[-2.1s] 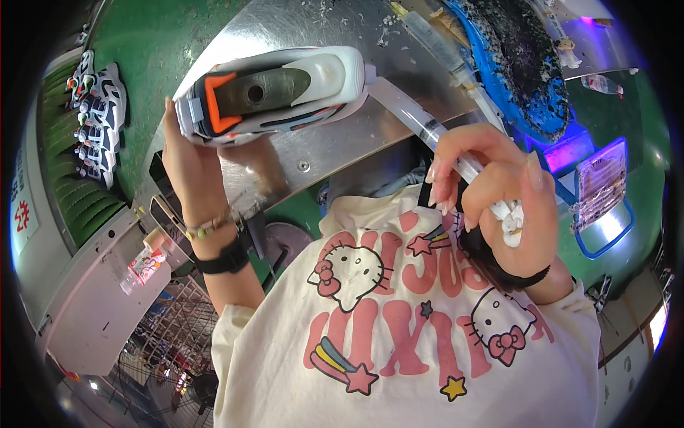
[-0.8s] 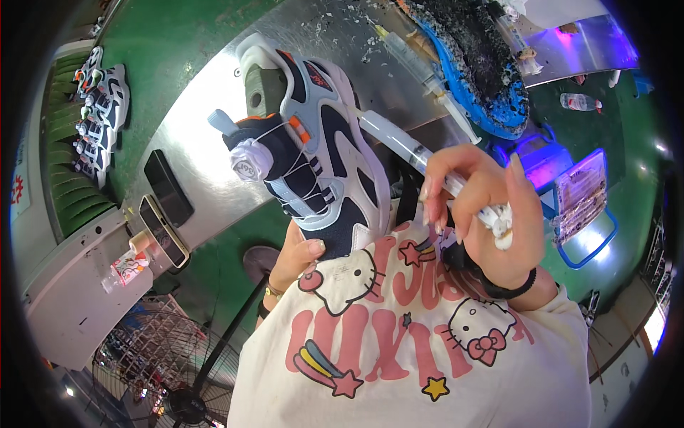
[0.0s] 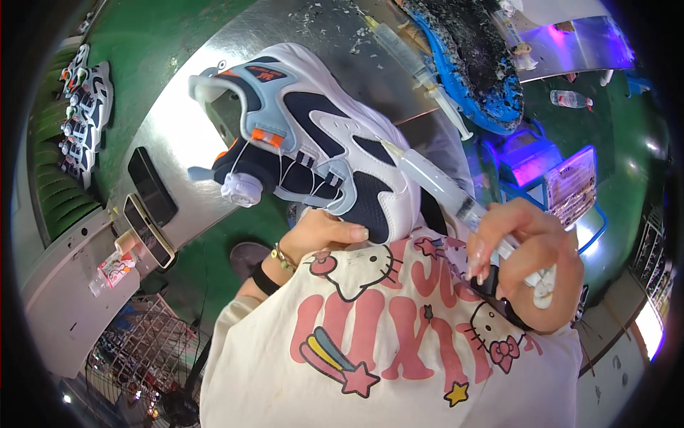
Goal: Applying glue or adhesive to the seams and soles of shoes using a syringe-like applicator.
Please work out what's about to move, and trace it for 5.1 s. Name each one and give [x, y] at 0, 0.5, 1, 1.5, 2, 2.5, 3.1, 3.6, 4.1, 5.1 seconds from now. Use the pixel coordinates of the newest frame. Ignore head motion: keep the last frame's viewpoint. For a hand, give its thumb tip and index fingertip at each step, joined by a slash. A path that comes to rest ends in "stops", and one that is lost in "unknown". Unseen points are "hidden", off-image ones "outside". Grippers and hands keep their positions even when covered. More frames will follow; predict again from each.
clear glue syringe: [457, 201] [516, 199] [548, 178] [547, 131] [530, 125] [525, 77] [537, 110] [546, 120] [526, 84] [560, 127]
navy and white sneaker: [315, 144] [343, 124] [355, 90] [347, 34] outside [106, 67] [111, 83] stops
navy and white sneaker: hidden hidden hidden hidden hidden hidden hidden hidden [289, 193] [290, 61]
left hand: [365, 230]/[368, 191] [402, 194]/[407, 193] [436, 130]/[449, 99] [436, 47]/[437, 29] outside/[440, 6] [107, 73]/[120, 60] outside unknown
right hand: [573, 227]/[508, 292] [617, 245]/[546, 300] [630, 255]/[561, 301] [638, 254]/[552, 276] [600, 258]/[526, 243] [585, 96]/[575, 126] [591, 127]/[581, 153] [602, 147]/[576, 178] [542, 149]/[532, 163] unknown

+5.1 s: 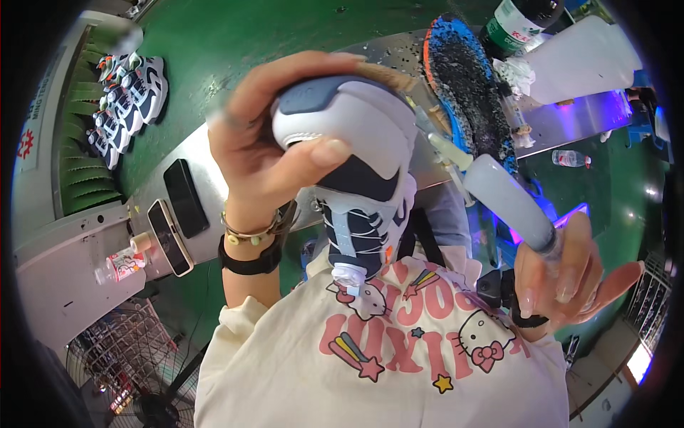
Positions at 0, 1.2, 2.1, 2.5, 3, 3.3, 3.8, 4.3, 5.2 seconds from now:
clear glue syringe: [524, 214] [429, 167] [442, 202] [454, 213] [446, 196] [437, 181] [435, 191] [457, 200] [469, 227]
navy and white sneaker: [358, 171] [327, 133] [328, 143] [335, 144] [331, 139] [317, 144] [335, 186] [382, 202] [395, 203]
left hand: [352, 153]/[326, 60] [222, 66]/[238, 36] [230, 53]/[253, 35] [244, 50]/[265, 39] [242, 76]/[259, 72] [219, 139]/[230, 141] [257, 239]/[271, 226] [356, 268]/[354, 227] [388, 271]/[394, 225]
right hand: [637, 257]/[556, 327] [518, 173]/[487, 239] [523, 201]/[488, 258] [531, 218]/[488, 267] [516, 213]/[478, 259] [492, 191]/[461, 238] [492, 196]/[456, 241] [510, 214]/[476, 244] [538, 239]/[492, 285]

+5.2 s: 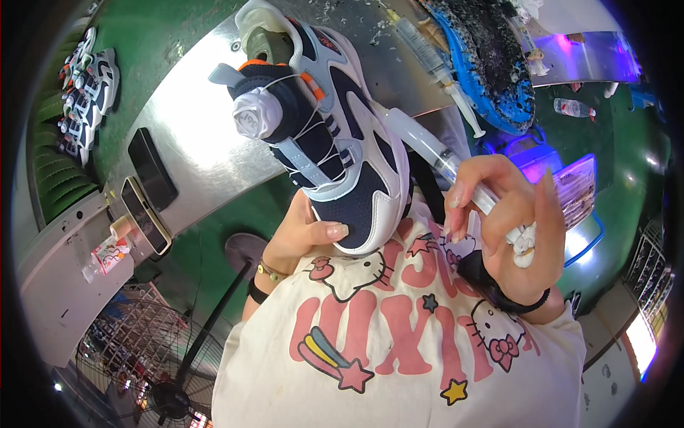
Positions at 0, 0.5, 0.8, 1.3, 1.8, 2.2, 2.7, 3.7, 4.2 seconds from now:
clear glue syringe: [447, 163] [499, 190] [532, 193] [567, 183] [571, 147] [554, 122] [603, 95] [594, 74] [580, 63]
navy and white sneaker: [326, 134] [336, 125] [348, 111] [376, 81] [379, 38] outside [152, 4] [114, 61] [114, 61]
left hand: [345, 228]/[357, 168] [384, 215]/[393, 161] [406, 192]/[402, 192] [455, 133]/[463, 109] [469, 54]/[467, 22] outside/[468, 1] [164, 1]/outside unknown
right hand: [555, 183]/[486, 250] [608, 224]/[545, 294] [634, 246]/[560, 303] [651, 259]/[581, 305] [657, 263]/[573, 291] [623, 255]/[545, 243] [654, 216]/[586, 196] [625, 105]/[600, 117] [593, 117]/[572, 123]

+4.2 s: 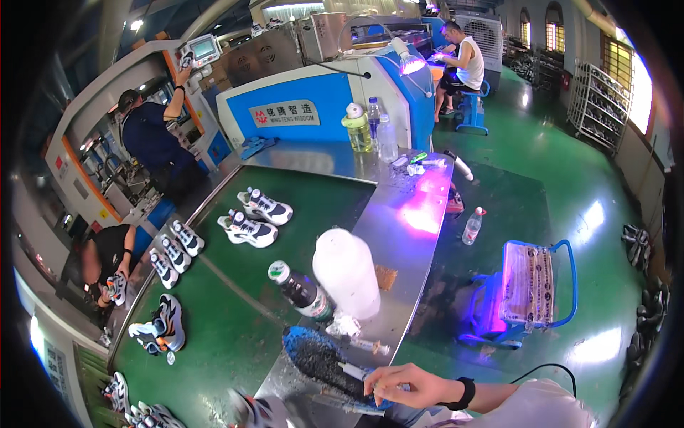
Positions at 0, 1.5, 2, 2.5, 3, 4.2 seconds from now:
clear glue syringe: [361, 374] [337, 425] [327, 423] [324, 426] outside outside
navy and white sneaker: [256, 412] [307, 426] outside outside outside outside
left hand: [237, 404]/[242, 398] outside/[251, 412] outside/[222, 408] [221, 416]/[218, 403] [214, 412]/[210, 398] [213, 422]/[211, 415]
right hand: [382, 392]/[383, 399] outside [370, 414]/outside [353, 417]/outside [357, 426]/outside [372, 427]/outside

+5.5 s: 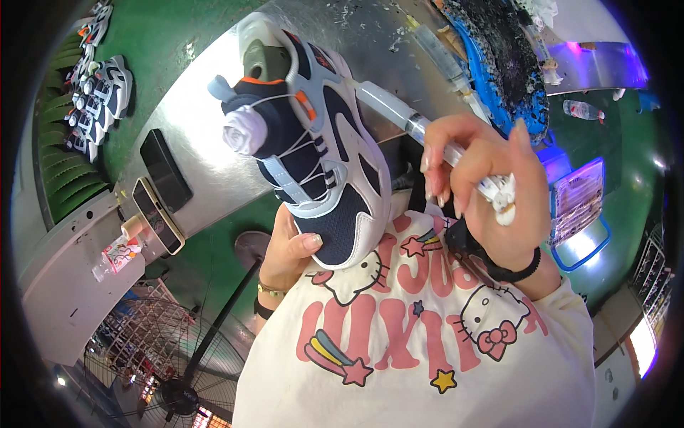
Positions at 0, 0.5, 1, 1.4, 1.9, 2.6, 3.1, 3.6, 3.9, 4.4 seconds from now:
clear glue syringe: [419, 127] [435, 161] [494, 191] [538, 195] [551, 157] [505, 132] [522, 65] [532, 37] [518, 23] [545, 59]
navy and white sneaker: [315, 144] [320, 142] [334, 130] [350, 106] [350, 72] [301, 11] [290, 73] [235, 38] [120, 51] [121, 60]
left hand: [319, 238]/[327, 180] [336, 239]/[348, 170] [395, 215]/[393, 170] [412, 168]/[427, 158] [435, 96]/[432, 45] outside/[417, 10] [359, 99]/[397, 84] [289, 60]/[315, 43] [124, 69]/[137, 62] outside
right hand: [527, 133]/[467, 205] [542, 182]/[491, 254] [613, 221]/[540, 298] [640, 256]/[560, 313] [638, 280]/[554, 305] [554, 273]/[506, 247] [477, 200]/[469, 83] [604, 135]/[512, 99] [606, 101]/[514, 96] [615, 98]/[557, 101]

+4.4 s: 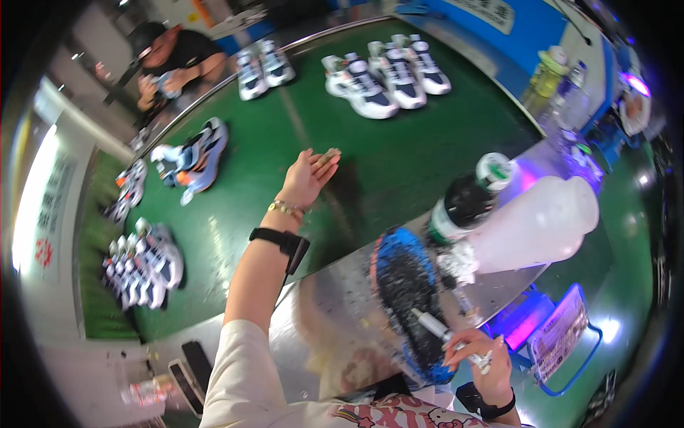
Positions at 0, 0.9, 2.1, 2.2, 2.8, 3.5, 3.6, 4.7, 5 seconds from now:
clear glue syringe: [449, 336] [466, 351] [421, 417] [417, 412] [390, 369] [358, 355] [357, 355] [376, 369] [367, 362]
navy and white sneaker: [360, 88] [256, 318] [310, 407] [308, 404] [290, 371] [284, 334] [284, 333] [286, 314] [285, 310]
left hand: [307, 149]/[324, 152] [234, 361]/[241, 344] [311, 395]/[291, 357] [313, 390]/[293, 352] [265, 354]/[240, 306] [225, 291]/[223, 266] [225, 288]/[223, 265] [225, 255]/[225, 244] [226, 284]/[225, 273]
right hand: [509, 334]/[455, 360] [483, 363]/[447, 383] [530, 423]/outside [532, 423]/outside [473, 382]/[426, 419] [424, 360]/[396, 397] [423, 359]/[395, 398] [424, 375]/[403, 405] [405, 366]/[388, 393]

